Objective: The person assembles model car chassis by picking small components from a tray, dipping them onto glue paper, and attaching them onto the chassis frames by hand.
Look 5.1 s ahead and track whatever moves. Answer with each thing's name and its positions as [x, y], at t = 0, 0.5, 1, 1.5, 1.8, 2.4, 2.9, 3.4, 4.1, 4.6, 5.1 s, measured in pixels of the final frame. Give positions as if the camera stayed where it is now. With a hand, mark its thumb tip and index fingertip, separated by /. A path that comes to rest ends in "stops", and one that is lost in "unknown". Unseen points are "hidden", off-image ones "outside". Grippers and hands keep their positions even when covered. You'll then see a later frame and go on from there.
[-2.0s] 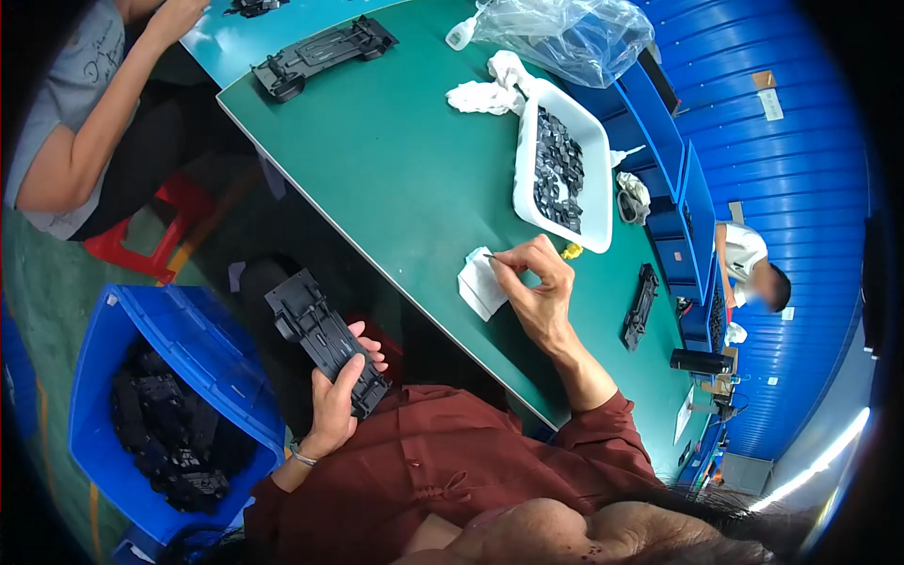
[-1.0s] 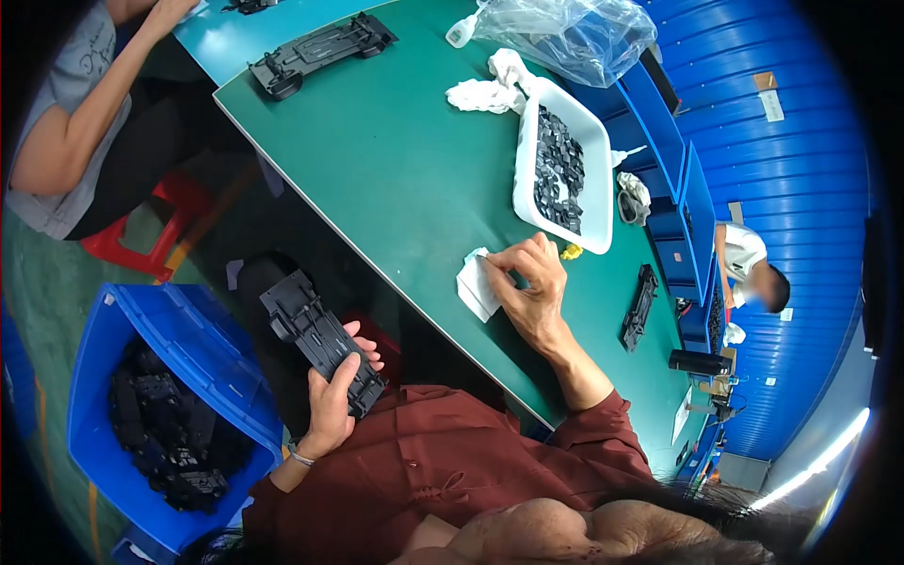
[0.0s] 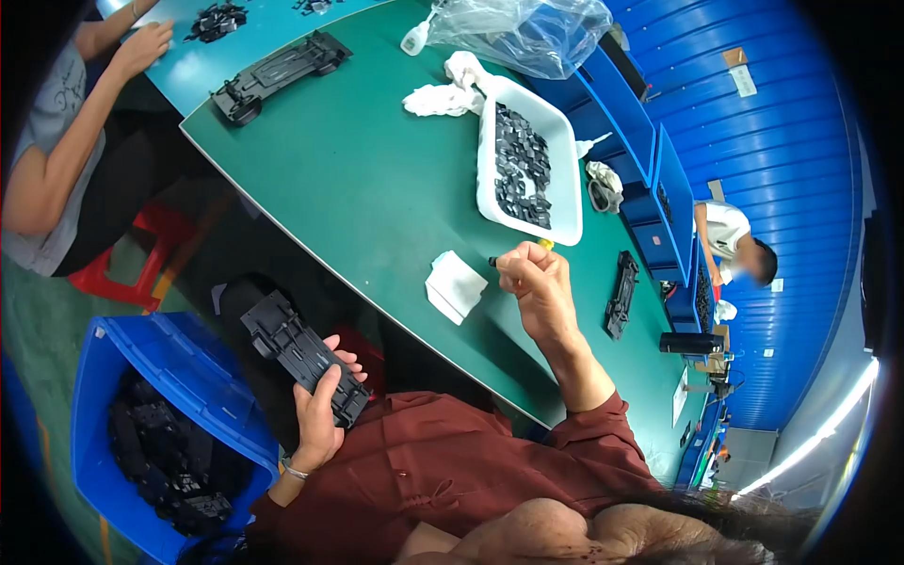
black model car chassis: [304, 357] [305, 358] [304, 359] [303, 359] [304, 362] [286, 377] [271, 387] stops
small black plastic component: [493, 261] [489, 267] [481, 281] [479, 289] [500, 272] [352, 235] [240, 235] [227, 225] [222, 209] [223, 201] [227, 198]
right hand: [504, 261]/[509, 269] [501, 265]/[506, 275] [493, 295]/[491, 288] [495, 312]/[492, 300] [510, 273]/[514, 282] [367, 233]/[387, 244] [246, 230]/[255, 234] [232, 223]/[243, 223] [227, 207]/[234, 211] [227, 200]/[238, 202] [232, 194]/[240, 197]

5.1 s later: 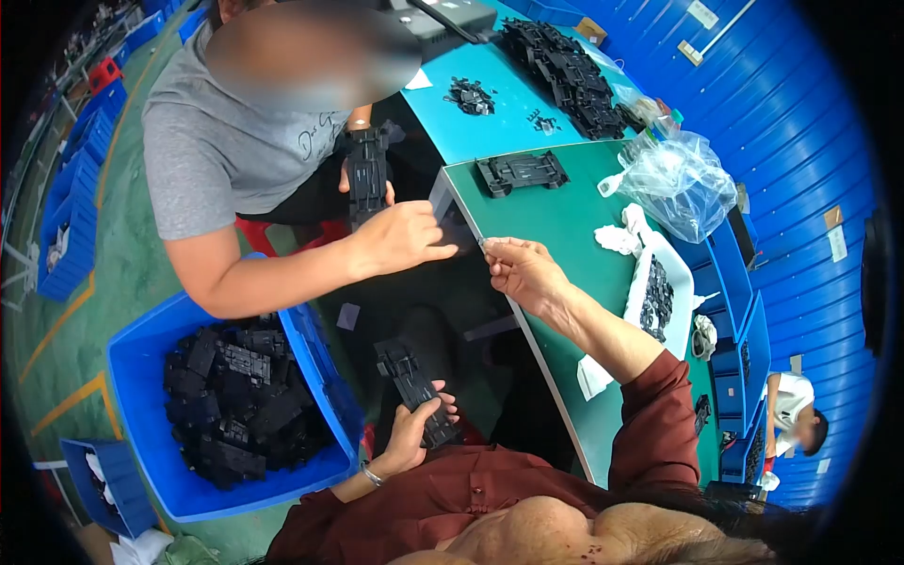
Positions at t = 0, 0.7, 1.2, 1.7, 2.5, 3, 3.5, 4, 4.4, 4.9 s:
black model car chassis: [414, 391] [413, 395] [444, 400] [516, 353] [580, 264] stops
small black plastic component: [482, 243] [484, 242] [515, 258] [641, 338] [694, 342] [691, 337] [690, 340] [698, 302] [693, 254] [687, 253]
crumpled white cloth: [617, 239] [617, 239] [617, 239] [617, 239] [617, 239] [622, 240] [656, 239] [672, 260] stops
left hand: [437, 400]/[442, 384] [435, 404]/[440, 387] [458, 420]/[461, 406] [518, 381]/[521, 337] [583, 256]/[586, 235] [602, 242]/[607, 237] [651, 231]/[646, 225] [676, 256]/[676, 250] stops
right hand: [487, 243]/[491, 248] [491, 240]/[494, 245] [522, 260]/[523, 265] [647, 345]/[640, 345] [694, 346]/[690, 348] [693, 343]/[688, 342] [692, 345]/[687, 344] [701, 304]/[696, 309] [695, 258]/[691, 256] [688, 258]/[688, 256]

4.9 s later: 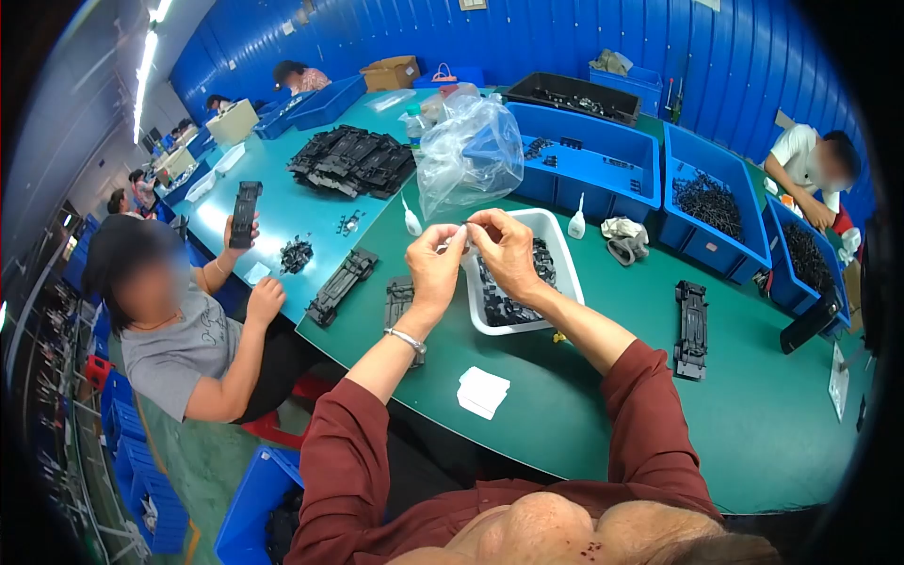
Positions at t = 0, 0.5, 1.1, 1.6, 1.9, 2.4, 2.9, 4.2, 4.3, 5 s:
small black plastic component: [468, 223] [465, 228] [497, 238] [496, 245] [480, 241] [471, 246] [483, 250] hidden hidden [493, 374]
crumpled white cloth: [460, 237] [456, 239] [454, 244] [454, 252] [456, 256] [456, 255] [408, 257] [441, 241] [441, 251] [443, 259]
left hand: [464, 230]/[464, 231] [459, 231]/[458, 231] [453, 234]/[449, 235] [461, 242]/[457, 244] [468, 247]/[463, 248] [465, 251]/[459, 249] [461, 247]/[457, 246] [449, 260]/[452, 244] [435, 267]/[439, 254] [416, 327]/[373, 303]
right hand: [472, 226]/[474, 223] [470, 233]/[474, 230] [501, 239]/[502, 243] [500, 245]/[500, 251] [484, 239]/[484, 245] [475, 249]/[478, 251] [487, 251]/[488, 255] [506, 289]/[505, 292] [505, 292]/[506, 295] [499, 370]/[506, 368]

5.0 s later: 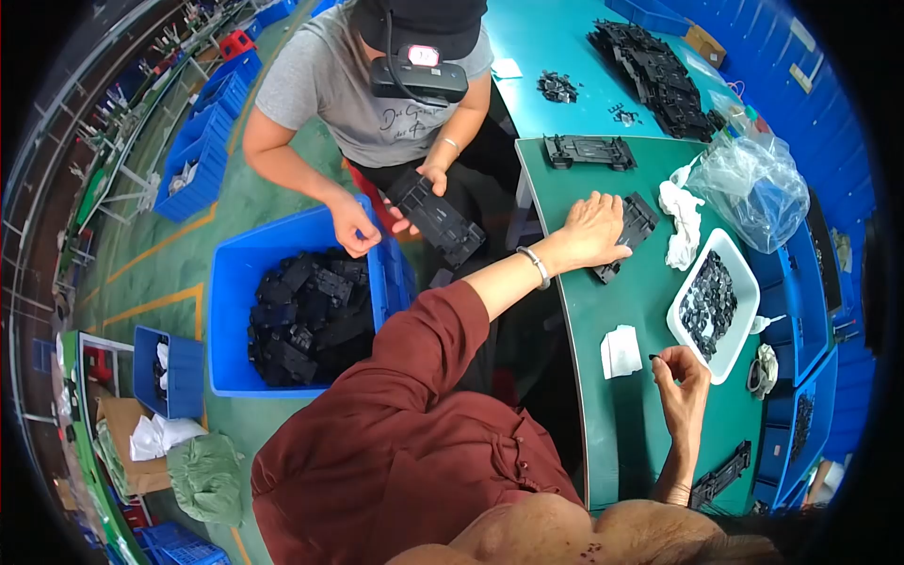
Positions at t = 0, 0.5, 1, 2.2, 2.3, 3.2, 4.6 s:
black model car chassis: [624, 236] [623, 239] [615, 259] [509, 376] [504, 368] [493, 339] [513, 341]
small black plastic component: [651, 357] [654, 342] [659, 353] [540, 419] [534, 417] [529, 412] [520, 395]
left hand: [627, 254]/[613, 199] [629, 261]/[620, 213] [623, 259]/[629, 256] [488, 416]/[523, 376] [485, 414]/[517, 371] [491, 406]/[510, 367] [500, 414]/[516, 372]
right hand: [658, 360]/[661, 364] [658, 347]/[655, 350] [663, 359]/[661, 361] [545, 425]/[547, 423] [538, 423]/[541, 421] [534, 424]/[539, 414] [526, 405]/[531, 397]

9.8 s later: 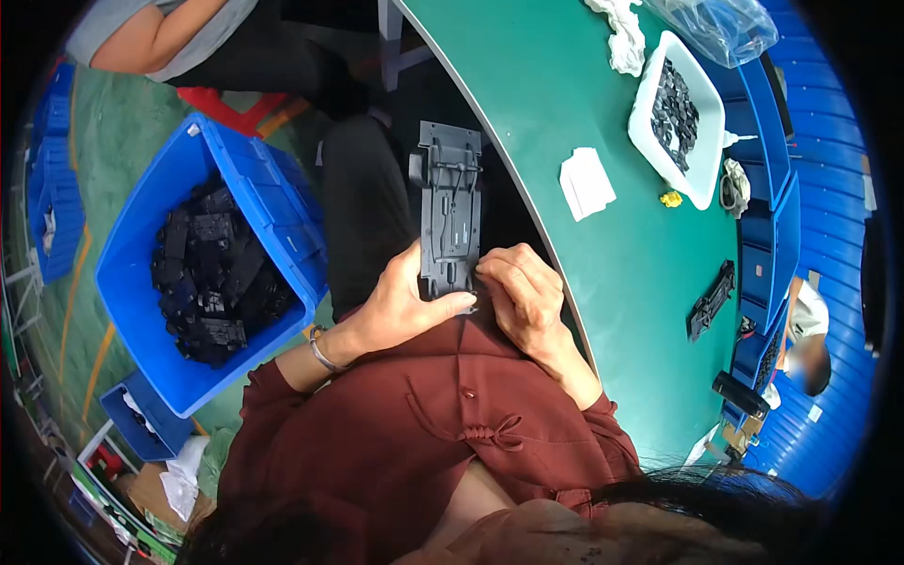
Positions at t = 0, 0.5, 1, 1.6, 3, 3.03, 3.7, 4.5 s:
black model car chassis: [449, 212] [445, 211] [436, 201] [435, 203] [405, 184] [407, 182] [427, 192] [435, 196]
small black plastic component: [475, 274] [472, 274] [466, 267] [473, 265] [555, 198] [527, 199] [455, 257] [458, 260]
left hand: [469, 302]/[462, 253] [469, 300]/[459, 249] [459, 296]/[452, 244] [454, 290]/[458, 247] [400, 209]/[440, 198] [405, 215]/[441, 201] [432, 258]/[450, 241] [437, 249]/[448, 248]
right hand: [489, 272]/[490, 264] [490, 272]/[488, 265] [482, 266]/[485, 257] [484, 266]/[496, 251] [570, 211]/[564, 192] [554, 219]/[549, 199] [471, 264]/[468, 249] [471, 265]/[475, 256]

